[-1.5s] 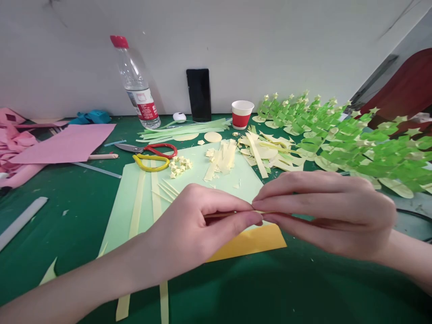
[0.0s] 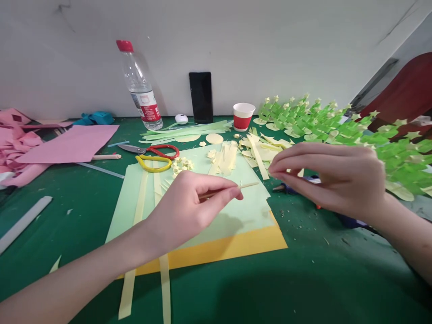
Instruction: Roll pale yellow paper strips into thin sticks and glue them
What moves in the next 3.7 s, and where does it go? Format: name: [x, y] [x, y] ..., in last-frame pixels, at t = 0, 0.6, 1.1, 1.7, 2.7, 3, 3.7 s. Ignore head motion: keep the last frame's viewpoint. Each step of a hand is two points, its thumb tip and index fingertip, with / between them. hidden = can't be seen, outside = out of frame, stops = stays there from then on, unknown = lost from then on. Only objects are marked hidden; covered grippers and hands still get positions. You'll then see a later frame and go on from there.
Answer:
thin pale yellow rolled paper stick: [243, 186] [249, 199] [250, 198] [251, 199] [259, 206] [261, 205] [263, 212]
left hand: [234, 191]/[243, 209] [239, 202]/[244, 223] [239, 203]/[243, 215] [238, 202]/[239, 219] [239, 209]/[236, 224] [235, 210]/[236, 226] [243, 220]/[254, 215]
right hand: [275, 172]/[271, 187] [253, 200]/[256, 218] [255, 201]/[258, 220] [262, 208]/[254, 223] [262, 218]/[262, 231] [267, 213]/[255, 223] [254, 205]/[260, 219]

